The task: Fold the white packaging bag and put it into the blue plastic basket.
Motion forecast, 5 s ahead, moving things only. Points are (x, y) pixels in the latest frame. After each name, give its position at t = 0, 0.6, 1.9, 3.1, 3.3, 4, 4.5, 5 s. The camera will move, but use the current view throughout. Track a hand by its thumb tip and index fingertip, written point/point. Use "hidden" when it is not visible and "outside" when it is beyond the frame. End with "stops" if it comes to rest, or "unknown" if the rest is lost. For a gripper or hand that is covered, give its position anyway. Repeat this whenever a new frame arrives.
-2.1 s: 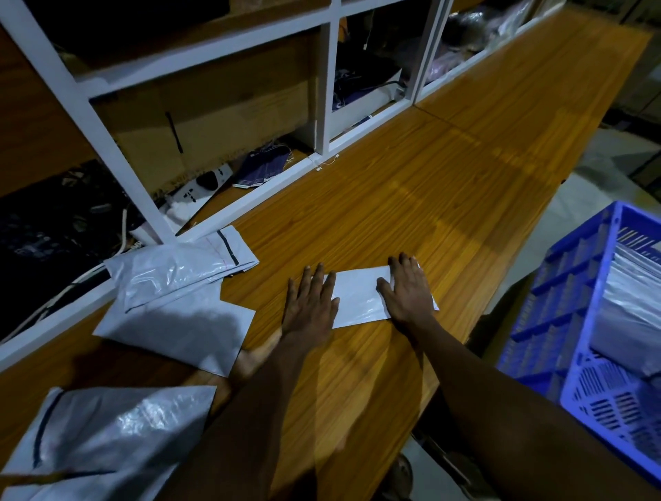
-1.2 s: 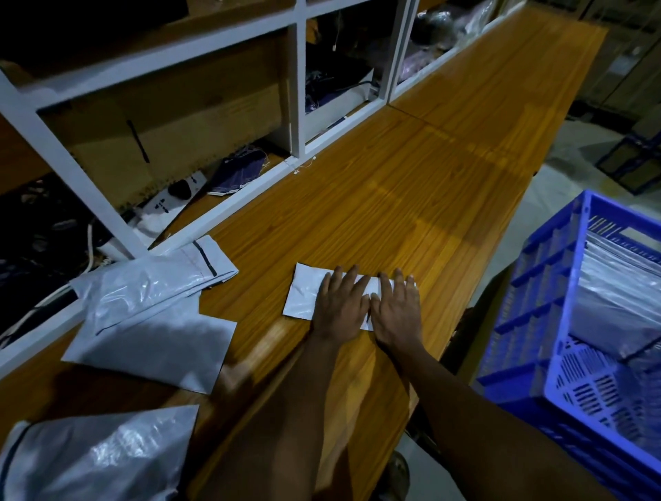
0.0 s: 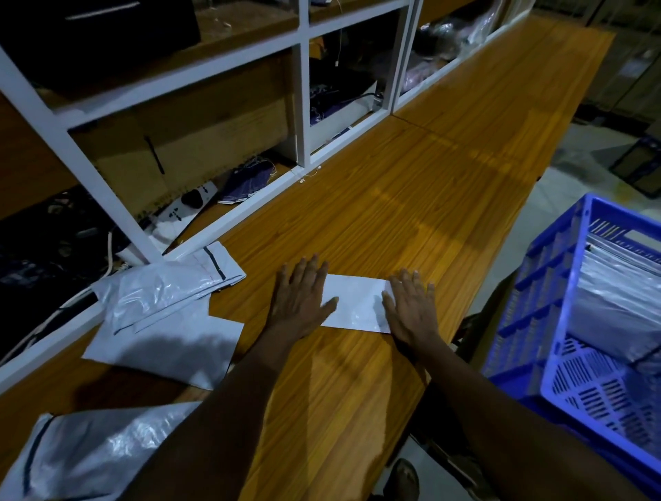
white packaging bag: (356, 304) (355, 304) (359, 307) (360, 306) (359, 307) (359, 307) (360, 297) (405, 276)
left hand: (337, 294)/(323, 259) (343, 279)/(330, 267) (357, 299)/(351, 289) (356, 324)/(347, 278) (347, 330)/(330, 273) (336, 342)/(337, 332) (333, 328)/(338, 311) (383, 256)/(387, 247)
right hand: (384, 290)/(392, 274) (367, 290)/(382, 280) (366, 298)/(374, 284) (365, 327)/(379, 282) (373, 335)/(393, 282) (379, 344)/(382, 340) (383, 323)/(385, 311) (428, 247)/(431, 254)

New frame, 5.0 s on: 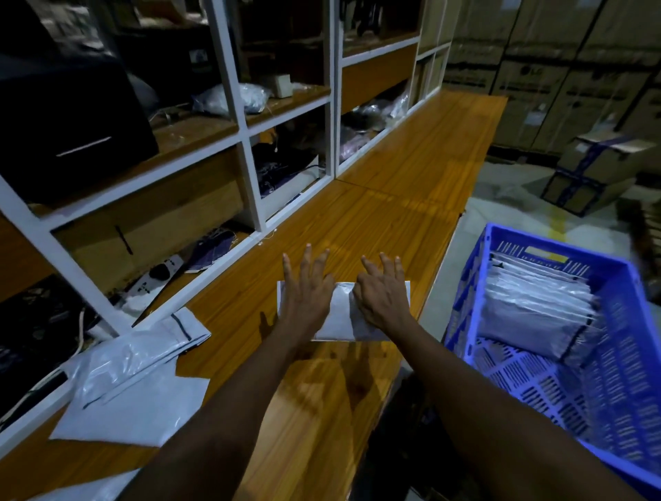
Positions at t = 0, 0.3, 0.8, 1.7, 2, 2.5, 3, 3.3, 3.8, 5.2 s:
white packaging bag: (344, 310) (408, 275) (554, 295) (526, 328) (524, 328) (526, 323) (529, 331) stops
white packaging bag: (134, 406) (134, 406) (134, 406) (134, 406) (134, 406) (134, 406) (134, 406) (134, 406) (134, 406) (276, 385)
left hand: (324, 296)/(325, 288) (385, 250)/(389, 251) (541, 268)/(543, 267) (525, 318)/(525, 299) (500, 330)/(528, 286) (510, 327)/(527, 280) (506, 305)/(500, 273) (400, 288)/(391, 269) (210, 378)/(207, 363) (287, 393)/(276, 362)
right hand: (356, 283)/(364, 289) (427, 249)/(431, 259) (590, 275)/(588, 289) (535, 343)/(543, 305) (530, 346)/(549, 296) (530, 330)/(552, 288) (520, 290)/(538, 277) (410, 285)/(421, 271) (226, 383)/(232, 365) (319, 379)/(326, 360)

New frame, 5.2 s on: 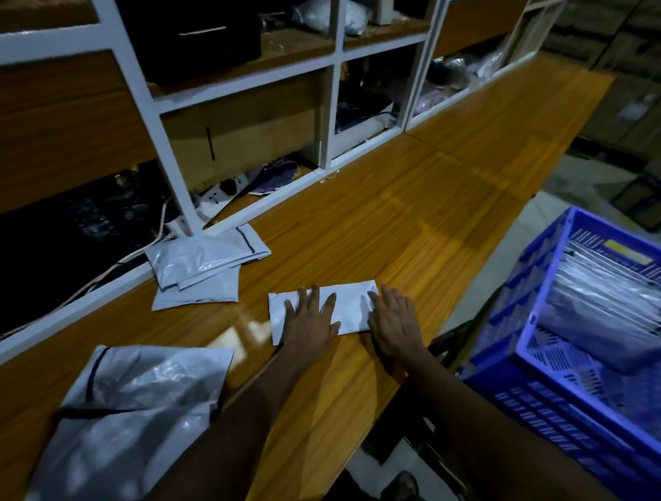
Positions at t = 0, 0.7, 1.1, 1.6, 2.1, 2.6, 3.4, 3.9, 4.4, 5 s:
white packaging bag: (323, 312) (342, 308) (342, 309) (342, 309) (343, 307) (344, 305) (348, 302) (342, 306) stops
left hand: (338, 319)/(330, 290) (338, 307)/(330, 293) (338, 299)/(333, 282) (338, 300)/(331, 282) (338, 299)/(331, 283) (352, 308)/(348, 287) (335, 289)/(328, 264) (321, 296)/(309, 270) (340, 297)/(335, 287) (335, 292)/(327, 274)
right hand: (370, 314)/(376, 301) (338, 315)/(343, 286) (340, 300)/(347, 281) (344, 295)/(357, 276) (360, 293)/(376, 274) (359, 292)/(365, 278) (359, 290)/(375, 273) (366, 294)/(381, 279) (347, 293)/(353, 276) (357, 296)/(371, 275)

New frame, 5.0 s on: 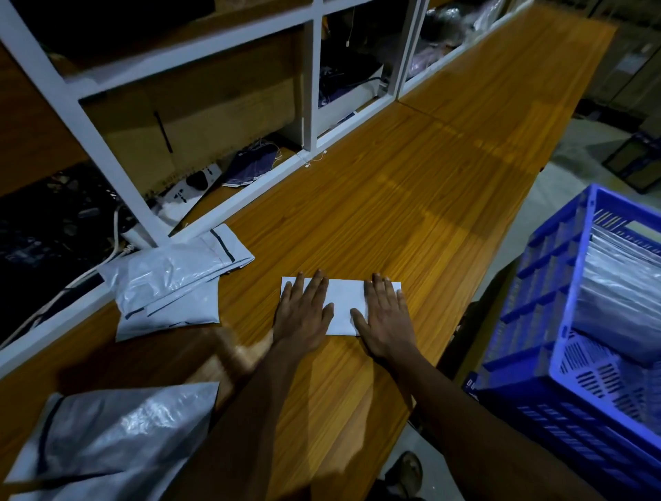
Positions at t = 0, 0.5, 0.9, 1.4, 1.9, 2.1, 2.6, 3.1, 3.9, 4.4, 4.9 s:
left hand: (332, 303)/(321, 279) (315, 306)/(305, 274) (321, 297)/(315, 267) (340, 306)/(330, 291) (336, 311)/(322, 285) (326, 309)/(312, 284) (317, 310)/(302, 283) (343, 309)/(339, 276) (322, 292)/(298, 266) (343, 309)/(334, 293) (325, 312)/(325, 294)
right hand: (357, 307)/(371, 278) (373, 301)/(387, 275) (376, 298)/(390, 276) (348, 300)/(359, 276) (363, 307)/(378, 280) (370, 307)/(384, 278) (387, 308)/(397, 281) (336, 319)/(343, 289) (384, 292)/(401, 271) (350, 306)/(357, 285) (347, 311)/(353, 287)

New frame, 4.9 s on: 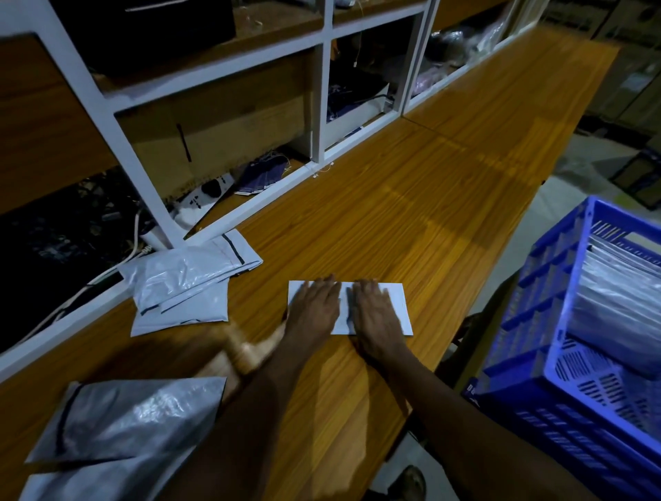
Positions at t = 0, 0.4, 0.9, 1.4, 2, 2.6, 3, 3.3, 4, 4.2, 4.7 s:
white packaging bag: (348, 308) (347, 307) (345, 308) (347, 308) (343, 308) (395, 276) (549, 252) outside (609, 329) (602, 330) (609, 319)
left hand: (329, 314)/(329, 297) (334, 315)/(325, 286) (327, 299)/(321, 272) (321, 309)/(312, 290) (324, 284)/(323, 273) (369, 245)/(361, 240) (539, 208)/(519, 212) (660, 249)/(642, 248) (603, 308)/(591, 302) (596, 311)/(602, 292) (577, 310)/(627, 268)
right hand: (350, 313)/(356, 290) (366, 307)/(374, 282) (369, 295)/(377, 280) (380, 301)/(384, 276) (362, 286)/(369, 263) (399, 247)/(402, 254) (572, 221)/(560, 232) outside (624, 340)/(641, 324) (609, 343)/(629, 313) (607, 329)/(653, 288)

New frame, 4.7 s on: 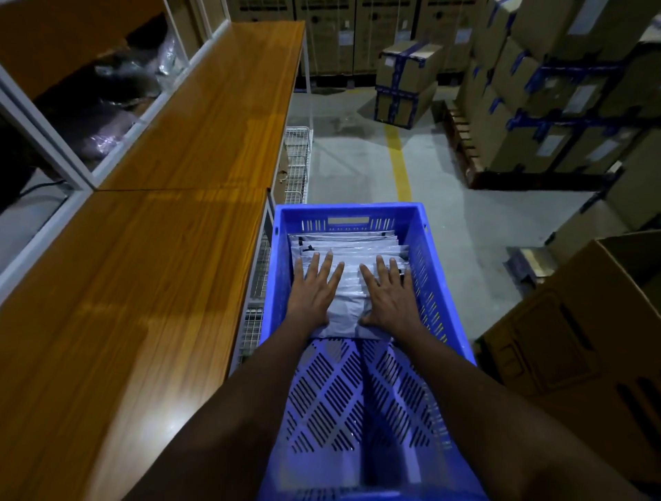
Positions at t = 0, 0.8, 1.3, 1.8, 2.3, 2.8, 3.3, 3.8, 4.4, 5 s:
white packaging bag: (349, 313) (347, 333) stops
left hand: (328, 318)/(336, 258) (321, 312)/(310, 264) (28, 473)/outside outside outside outside outside outside outside outside
right hand: (357, 319)/(365, 262) (329, 299)/(347, 263) (47, 470)/(74, 413) outside outside outside outside outside outside outside

